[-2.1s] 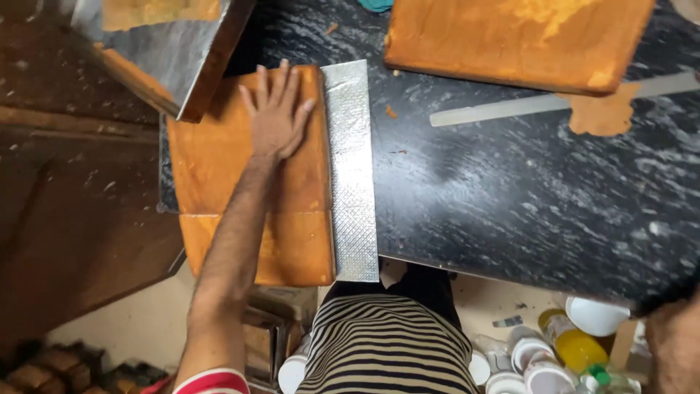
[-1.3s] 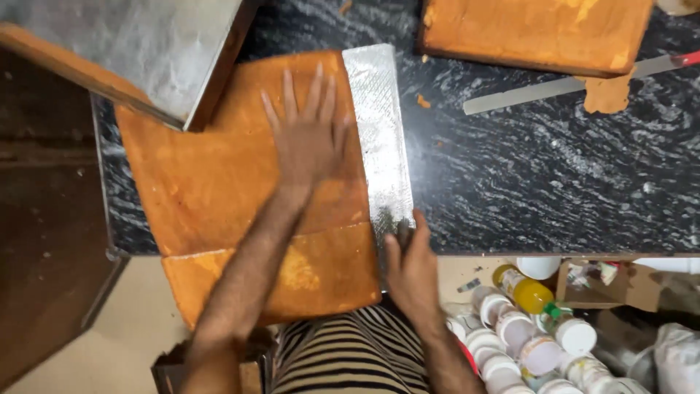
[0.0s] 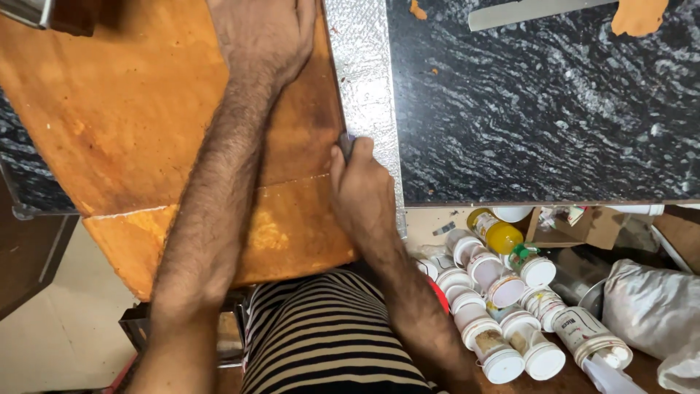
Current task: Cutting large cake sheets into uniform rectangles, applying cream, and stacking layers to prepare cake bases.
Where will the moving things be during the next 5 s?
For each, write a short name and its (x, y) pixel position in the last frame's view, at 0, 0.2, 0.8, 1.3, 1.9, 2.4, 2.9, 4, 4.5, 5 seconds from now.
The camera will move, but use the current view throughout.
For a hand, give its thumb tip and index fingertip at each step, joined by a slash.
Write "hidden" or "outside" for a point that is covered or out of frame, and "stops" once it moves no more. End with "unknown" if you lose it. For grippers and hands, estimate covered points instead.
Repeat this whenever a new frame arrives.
wooden-handled long knife: (342, 123) (347, 144) (339, 175) (342, 208) (342, 268) (356, 307) (357, 293) (498, 143) (471, 124) (471, 124)
long cake crust strip: hidden hidden hidden hidden hidden hidden hidden (339, 22) (339, 22) (321, 7)
short pale cake strip: hidden hidden hidden hidden hidden hidden hidden (362, 208) (357, 176) (354, 192)
left hand: outside/(291, 9) (319, 37)/(309, 3) (326, 116)/(320, 71) (332, 153)/(324, 112) (327, 203)/(326, 172) (341, 222)/(329, 185) (338, 218)/(329, 183) (308, 298)/(304, 278) (288, 231)/(289, 211) (329, 242)/(326, 226)
right hand: (336, 155)/(353, 158) (338, 169)/(358, 170) (333, 197)/(354, 198) (338, 224)/(358, 225) (337, 267)/(354, 264) (344, 310)/(361, 304) (342, 308)/(358, 305) (470, 187)/(501, 171) (360, 188)/(374, 167) (320, 95)/(339, 75)

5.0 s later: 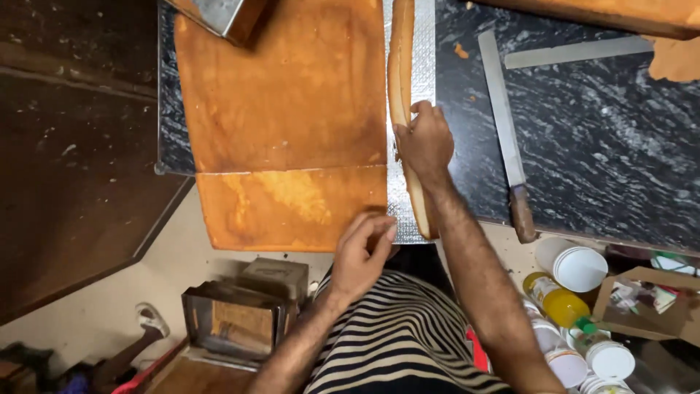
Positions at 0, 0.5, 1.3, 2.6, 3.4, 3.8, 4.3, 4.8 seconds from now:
long cake crust strip: (406, 66) (402, 78) (443, 62) (473, 104) stops
short pale cake strip: (417, 202) (417, 202) (417, 202) (423, 215) (411, 205) (400, 204) (397, 205) (389, 214)
left hand: (392, 233)/(391, 222) (386, 154)/(385, 141) (386, 159)/(380, 145) (393, 163)/(381, 142) (357, 257)/(357, 249) (345, 256)/(351, 248) (346, 250)/(346, 240) (352, 248)/(352, 237)
right hand: (397, 127)/(413, 113) (404, 114)/(415, 104) (447, 103)/(464, 81) (393, 162)/(392, 138) (412, 220)/(420, 202) (404, 216)/(408, 186) (399, 215)/(398, 184) (391, 215)/(388, 189)

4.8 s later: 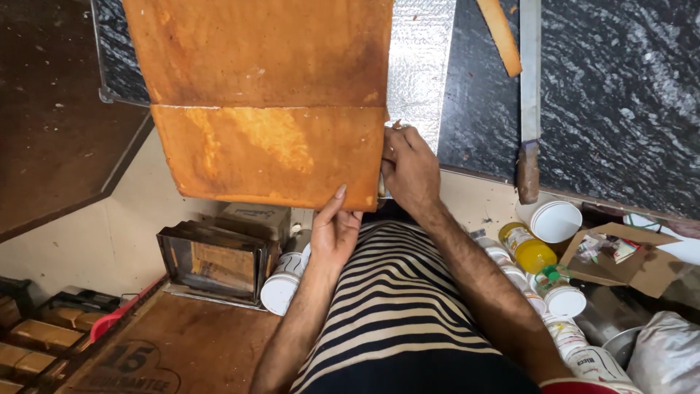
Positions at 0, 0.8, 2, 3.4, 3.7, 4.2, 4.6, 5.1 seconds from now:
narrow cake slab with pale patch: (271, 155) (274, 157) (277, 139) stops
left hand: (338, 195)/(339, 182) (344, 196)/(339, 180) outside outside (402, 69)/(396, 12) (408, 130)/(387, 72) (391, 148)/(378, 99) (251, 226)/(231, 216)
right hand: (384, 161)/(385, 130) (394, 121)/(390, 102) outside outside (422, 35)/(428, 9) (451, 123)/(450, 92) (390, 118)/(391, 88) outside

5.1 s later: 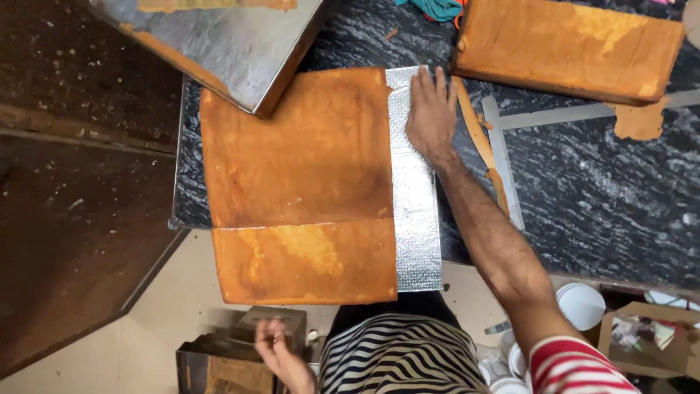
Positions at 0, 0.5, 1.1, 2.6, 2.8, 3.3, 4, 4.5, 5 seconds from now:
wooden-handled long knife: (504, 170) (504, 170) (504, 170) (495, 188) (536, 194) (594, 226) (592, 213) (591, 204) (591, 204)
long rectangular cake slab: (567, 49) (567, 49) (567, 49) (567, 49) (567, 49) (567, 49) (567, 49) (595, 31) (605, 144)
long cake crust strip: (474, 126) (474, 126) (474, 126) (474, 126) (474, 126) (612, 138) (593, 153) stops
short brown crust strip: (499, 190) (499, 190) (499, 190) (499, 190) (499, 190) (627, 205) (619, 196) stops
left hand: (278, 330)/(259, 321) (387, 211)/(373, 187) (393, 83)/(364, 69) (364, 228)/(339, 196) (310, 293)/(314, 290) (313, 284)/(316, 262) (355, 262)/(334, 264) (459, 266)/(444, 251) (482, 185)/(503, 165)
right hand: (407, 107)/(412, 78) (412, 101)/(413, 87) (409, 130)/(415, 106) (503, 241)/(527, 218) (533, 261)/(551, 238) (589, 286)/(603, 272) (587, 83)/(557, 90) (584, 23)/(566, 31) (643, 143)/(615, 124)

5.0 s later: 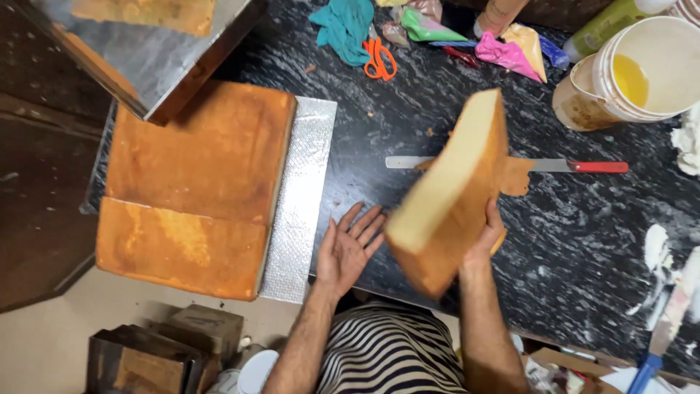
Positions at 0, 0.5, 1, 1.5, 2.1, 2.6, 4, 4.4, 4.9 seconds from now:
long rectangular cake slab: (451, 195) (383, 205) (280, 228) (274, 231) (267, 240) (270, 237) (271, 210) (278, 206) (275, 221)
left hand: (330, 218)/(363, 203) (351, 244)/(360, 217) (148, 268)/(128, 243) (186, 298)/(154, 247) (254, 294)/(231, 240) (293, 256)/(272, 203) (288, 255)/(264, 207) (302, 236)/(269, 189) (311, 228)/(278, 181)
right hand: (488, 198)/(472, 178) (419, 208)/(410, 181) (294, 227)/(313, 192) (294, 252)/(320, 224) (287, 273)/(314, 242) (303, 317)/(326, 291) (307, 189)/(332, 162) (303, 172)/(318, 145) (353, 279)/(370, 260)

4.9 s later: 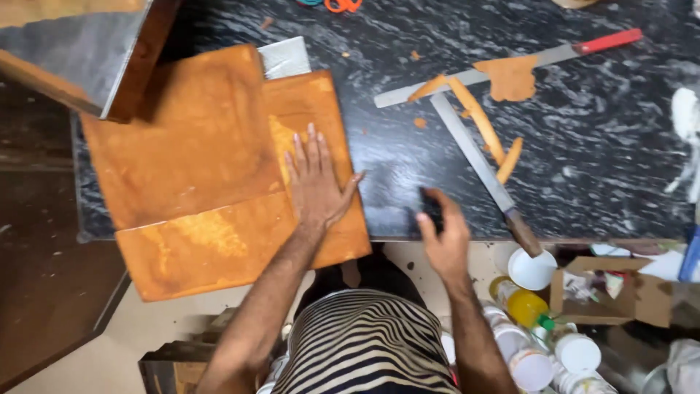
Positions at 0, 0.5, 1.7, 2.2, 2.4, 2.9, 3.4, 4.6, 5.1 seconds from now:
red-handled long knife: (510, 67) (510, 67) (496, 169) (384, 224) (383, 219) (390, 192) (355, 193) (350, 197) (350, 202)
left hand: (365, 175)/(319, 136) (375, 229)/(335, 188) (357, 162)/(317, 119) (351, 248)/(316, 201) (351, 247)/(314, 202) (353, 208)/(328, 167) (348, 204)/(334, 173) stops
right hand: (422, 214)/(434, 190) (529, 182)/(542, 157) (508, 275)/(507, 270) (393, 291)/(400, 264) (396, 287)/(401, 256) (395, 277)/(404, 255) (368, 285)/(377, 281) (361, 278)/(372, 275) (362, 283)/(373, 278)

